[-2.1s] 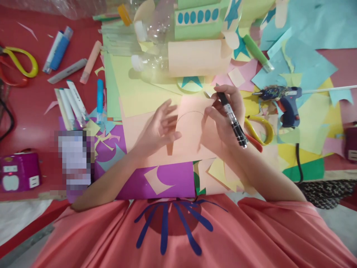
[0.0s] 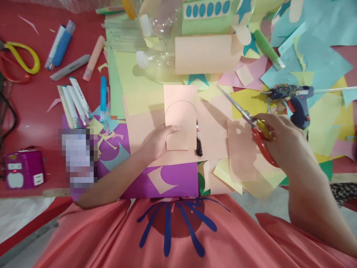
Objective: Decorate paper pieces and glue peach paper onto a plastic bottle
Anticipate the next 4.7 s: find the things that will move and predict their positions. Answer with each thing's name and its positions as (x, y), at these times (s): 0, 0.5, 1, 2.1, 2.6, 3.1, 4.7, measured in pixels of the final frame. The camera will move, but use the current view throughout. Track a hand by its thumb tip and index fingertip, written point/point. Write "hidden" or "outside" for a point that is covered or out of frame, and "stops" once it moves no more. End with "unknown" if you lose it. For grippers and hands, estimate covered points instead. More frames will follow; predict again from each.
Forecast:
scissors with red and yellow handles: (252, 123) (232, 148) (220, 148) (217, 147) (220, 146) (224, 146) (222, 143)
peach paper piece with a rounded end: (181, 118) (180, 118) (179, 118) (178, 120) (180, 121) (184, 125) hidden
right hand: (251, 131)/(249, 122) (244, 159)/(228, 165) (222, 149)/(213, 158) (218, 150)/(211, 158) unknown

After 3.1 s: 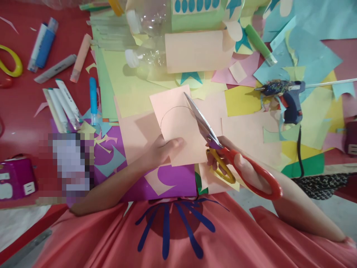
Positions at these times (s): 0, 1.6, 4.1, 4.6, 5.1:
scissors with red and yellow handles: (219, 147) (214, 144) (202, 151) (207, 148) (210, 146)
peach paper piece with a rounded end: (178, 125) hidden (152, 116) (154, 119) (156, 121)
right hand: (233, 155)/(205, 149) (231, 146)/(204, 149) (227, 158)/(195, 156) (231, 154)/(200, 157) (232, 155)/(201, 153)

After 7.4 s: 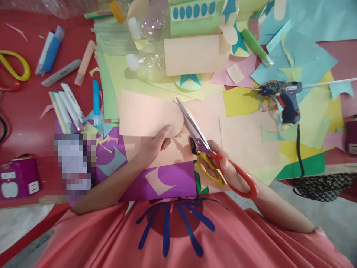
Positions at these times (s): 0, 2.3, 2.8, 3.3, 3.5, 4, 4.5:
scissors with red and yellow handles: (209, 151) (217, 149) (223, 144) (229, 119) (232, 109) stops
peach paper piece with a rounded end: (152, 115) (159, 106) (160, 107) (154, 103) (156, 104) (166, 103) (179, 119)
left hand: (169, 126)/(158, 146) (166, 126)/(158, 140) (166, 125)/(160, 138) (164, 122)/(156, 136) (168, 122)/(156, 137) (176, 125)/(162, 138) (182, 133)/(158, 145)
right hand: (220, 159)/(198, 157) (227, 159)/(209, 156) (226, 151)/(212, 146) unknown

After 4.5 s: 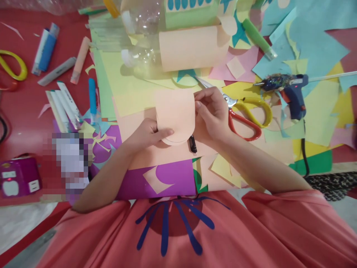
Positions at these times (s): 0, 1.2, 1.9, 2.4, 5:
peach paper piece with a rounded end: (176, 116) (179, 118) (183, 82) (175, 105) (175, 110)
left hand: (178, 131)/(155, 143) (180, 132)/(162, 142) (159, 117)/(157, 97) (168, 121)/(170, 109) (168, 122)/(171, 110)
right hand: (195, 104)/(192, 103) (201, 107)/(190, 107) (194, 101)/(189, 91) (187, 110)/(184, 111) unknown

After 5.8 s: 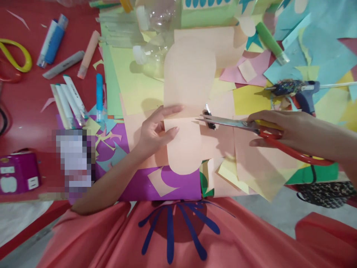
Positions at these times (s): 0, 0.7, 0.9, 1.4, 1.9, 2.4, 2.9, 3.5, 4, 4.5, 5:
scissors with red and yellow handles: (252, 127) (247, 129) (248, 129) (245, 130) (245, 130) (248, 130) (238, 133) (238, 134) (246, 129) (254, 125) (262, 122)
peach paper piece with a rounded end: (187, 112) (191, 112) (192, 112) (192, 112) (192, 114) (191, 115) (193, 117) (192, 116) (193, 118) (192, 113) (176, 93)
left hand: (180, 129)/(182, 110) (183, 135)/(188, 114) (184, 135)/(188, 114) (183, 136)/(188, 115) (184, 135)/(189, 114) (184, 134)/(190, 113) (185, 138)/(193, 117) (186, 138)/(193, 116) (186, 138)/(194, 117) (187, 137)/(192, 115) (169, 115)/(168, 105)
right hand: (252, 141)/(243, 126) (241, 141)/(232, 126) (237, 141)/(231, 126) (235, 139)/(229, 126) (244, 143)/(230, 128) (246, 145)/(232, 125) (228, 146)/(226, 129) (227, 148)/(226, 129) unknown

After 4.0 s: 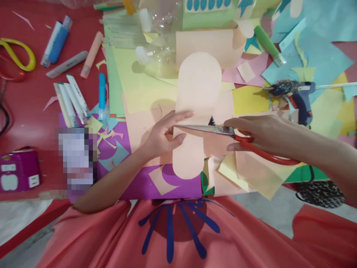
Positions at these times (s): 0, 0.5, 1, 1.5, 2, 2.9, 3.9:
scissors with red and yellow handles: (246, 128) (253, 124) (260, 121) (265, 119) stops
peach paper piece with a rounded end: (195, 115) (194, 111) (178, 91) (176, 102) (175, 107) stops
peach paper piece with a rounded end: hidden hidden (180, 135) (160, 118) stops
pale yellow paper piece: (234, 173) (234, 173) (234, 173) (234, 171) (238, 179) (192, 198) (178, 146)
left hand: (188, 136)/(195, 115) (188, 135)/(193, 113) (170, 114)/(169, 104) (165, 126)/(165, 107) (207, 174)/(213, 159) (158, 174)/(164, 170) (140, 157)/(142, 153)

